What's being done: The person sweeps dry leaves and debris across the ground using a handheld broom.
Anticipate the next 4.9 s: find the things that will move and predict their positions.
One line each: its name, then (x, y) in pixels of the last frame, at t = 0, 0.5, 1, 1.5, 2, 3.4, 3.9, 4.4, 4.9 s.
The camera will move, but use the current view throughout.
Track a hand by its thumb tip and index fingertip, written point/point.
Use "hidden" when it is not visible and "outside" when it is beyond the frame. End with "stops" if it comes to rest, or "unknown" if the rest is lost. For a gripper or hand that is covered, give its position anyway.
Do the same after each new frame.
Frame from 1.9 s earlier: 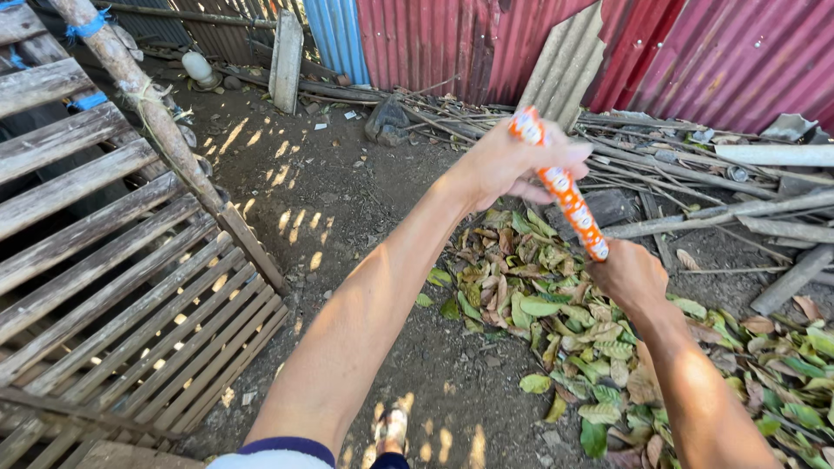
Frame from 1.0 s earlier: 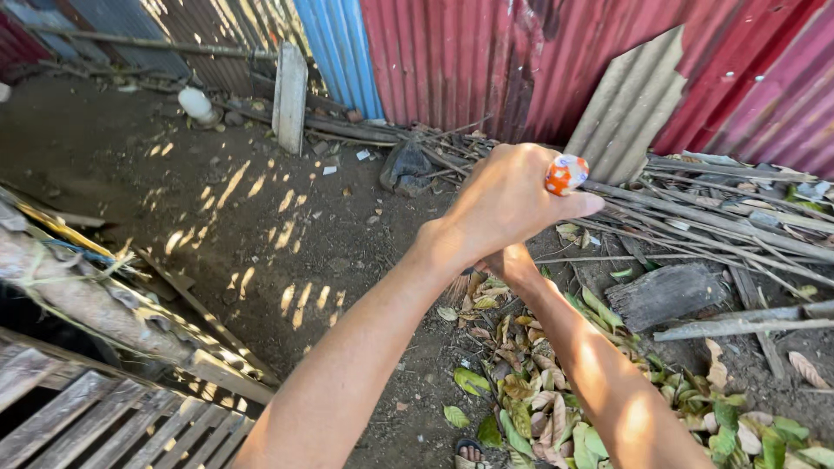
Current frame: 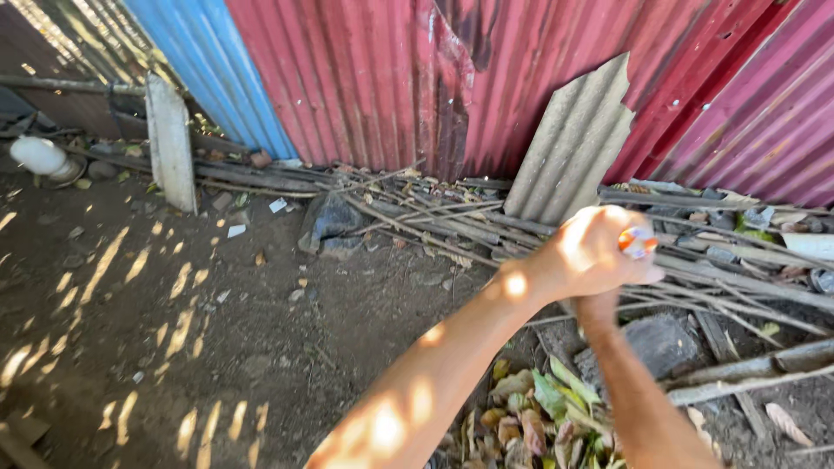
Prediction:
broom with orange floral handle: (631, 245) (527, 186) (620, 203) (500, 228) (470, 179) (402, 202) (477, 123) (393, 278) (474, 390)
pile of green and brown leaves: (541, 423) (541, 423) (541, 423) (541, 423) (541, 423) (481, 414) (464, 411) (464, 411) outside
left hand: (663, 276)/(649, 251) (587, 95)/(566, 94) (620, 218)/(611, 204) (588, 195)/(585, 179) (549, 77)/(539, 72) (461, 99)/(446, 99) (465, 139)/(457, 124) (436, 244)/(412, 223) (519, 393)/(491, 364)
right hand: (592, 256)/(605, 250) (503, 217)/(510, 225) (556, 245)/(559, 250) (469, 237)/(469, 237) (449, 196)/(455, 205) (387, 221)/(394, 222) (401, 177)/(393, 173) (377, 294)/(380, 292) (457, 384)/(459, 378)

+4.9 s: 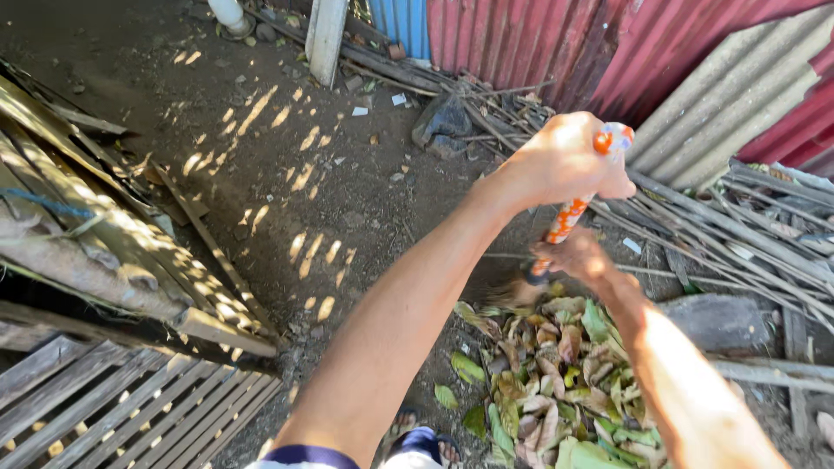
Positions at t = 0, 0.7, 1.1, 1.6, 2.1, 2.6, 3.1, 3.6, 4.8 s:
broom with orange floral handle: (559, 231) (488, 264) (415, 303) (522, 355) (602, 422) outside outside (573, 449) outside
pile of green and brown leaves: (560, 384) (527, 461) outside outside outside outside outside outside outside
left hand: (620, 186)/(600, 172) (474, 143)/(459, 157) (464, 313)/(454, 279) (573, 293)/(521, 283) outside/(691, 457) outside outside outside outside
right hand: (533, 248)/(536, 246) (481, 264)/(508, 275) (394, 281)/(406, 279) (505, 324)/(528, 334) (546, 383)/(551, 388) outside outside (518, 399)/(527, 388) outside

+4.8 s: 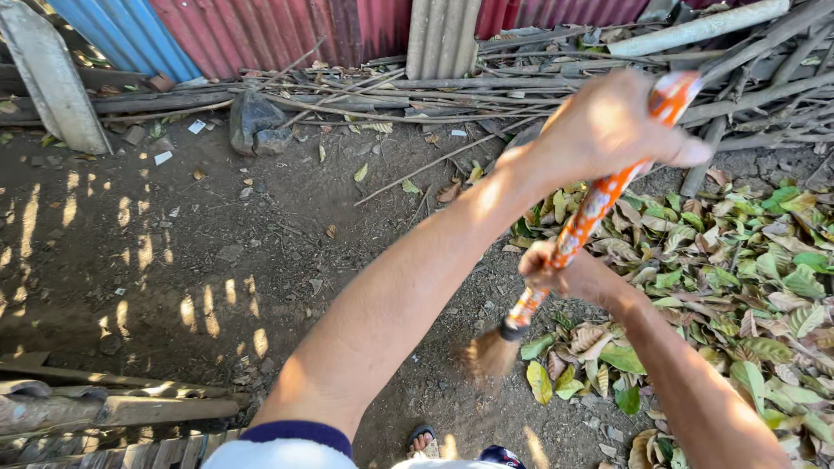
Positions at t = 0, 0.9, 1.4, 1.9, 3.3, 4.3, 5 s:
broom with orange floral handle: (568, 245) (566, 87) (533, 78) outside outside (441, 22) (576, 58)
pile of green and brown leaves: (697, 293) (673, 185) (631, 98) (616, 60) (542, 49) (519, 79) (610, 148)
left hand: (698, 160)/(647, 152) outside (596, 24)/(593, 2) outside outside outside outside
right hand: (530, 280)/(529, 271) (532, 119)/(536, 118) (505, 102)/(510, 100) (549, 31)/(558, 42) (457, 43)/(467, 55) (430, 71)/(432, 78) (556, 103)/(561, 110)

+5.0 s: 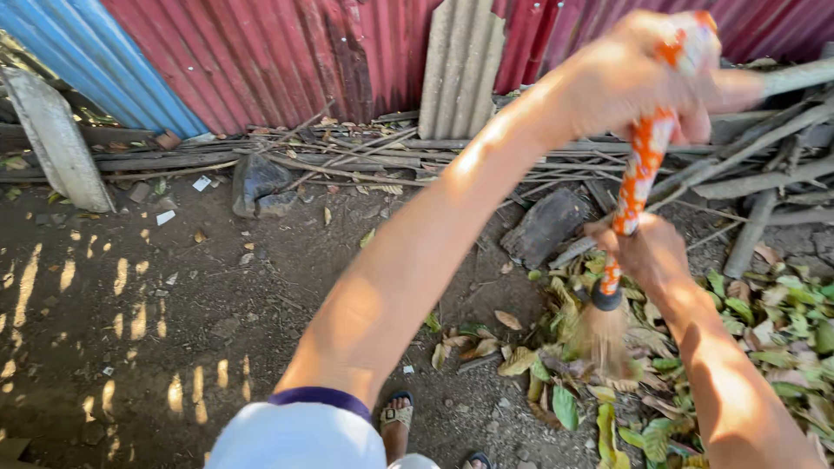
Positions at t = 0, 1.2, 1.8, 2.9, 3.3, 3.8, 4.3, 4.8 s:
broom with orange floral handle: (627, 219) (721, 304) outside outside (762, 253) (678, 230) outside (726, 211)
pile of green and brown leaves: (678, 358) (743, 398) outside outside outside (806, 323) outside outside
left hand: (750, 109)/(696, 102) outside/(814, 289) outside outside outside (805, 149)/(760, 153) outside outside/(824, 185)
right hand: (593, 235)/(599, 239) (670, 307)/(680, 312) outside outside (670, 259)/(670, 255) (639, 250)/(651, 247) (807, 172)/(819, 177) (679, 219)/(677, 226)

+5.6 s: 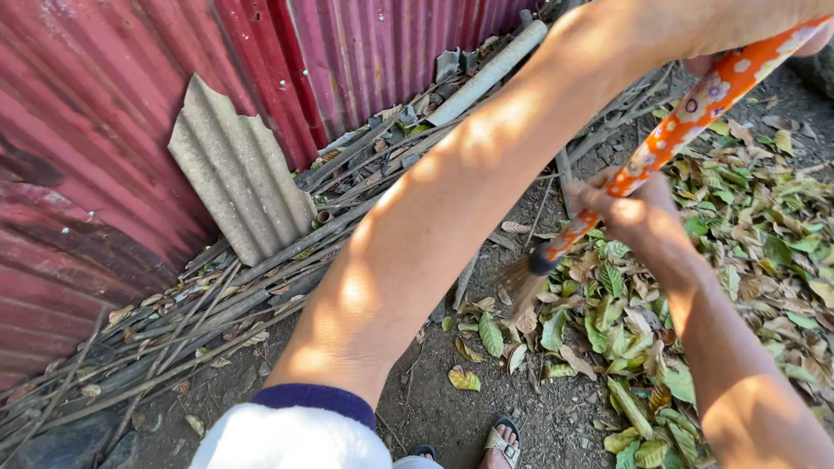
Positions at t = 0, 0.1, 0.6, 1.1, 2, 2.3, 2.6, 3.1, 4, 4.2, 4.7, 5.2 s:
broom with orange floral handle: (623, 182) (604, 202) (694, 189) (635, 208) outside outside outside outside outside outside outside hidden
pile of green and brown leaves: (697, 248) (708, 259) (747, 266) (771, 282) (759, 299) (771, 289) (800, 281) (798, 254) (785, 235) (826, 273) stops
left hand: outside/(823, 33) outside/(824, 57) outside/(812, 123) unknown
right hand: (578, 193)/(582, 199) (559, 217)/(562, 227) (645, 201)/(655, 203) (590, 219)/(593, 222) (802, 204)/(810, 208) (771, 278)/(770, 279) outside outside outside outside outside outside

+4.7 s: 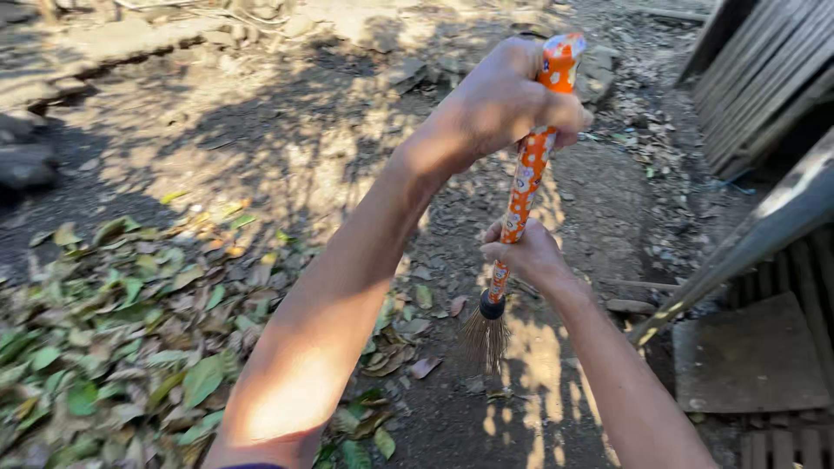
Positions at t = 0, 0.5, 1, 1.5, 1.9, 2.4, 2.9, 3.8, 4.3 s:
broom with orange floral handle: (512, 231) (584, 160) (609, 77) (620, 29) (624, 16) outside outside outside outside
left hand: (577, 121)/(564, 130) (639, 85)/(622, 91) (646, 16)/(633, 19) outside outside outside outside outside outside
right hand: (487, 250)/(489, 243) (557, 186)/(561, 184) (590, 109)/(594, 110) (601, 66)/(603, 65) (609, 51)/(610, 50) (658, 24)/(658, 25) outside outside outside

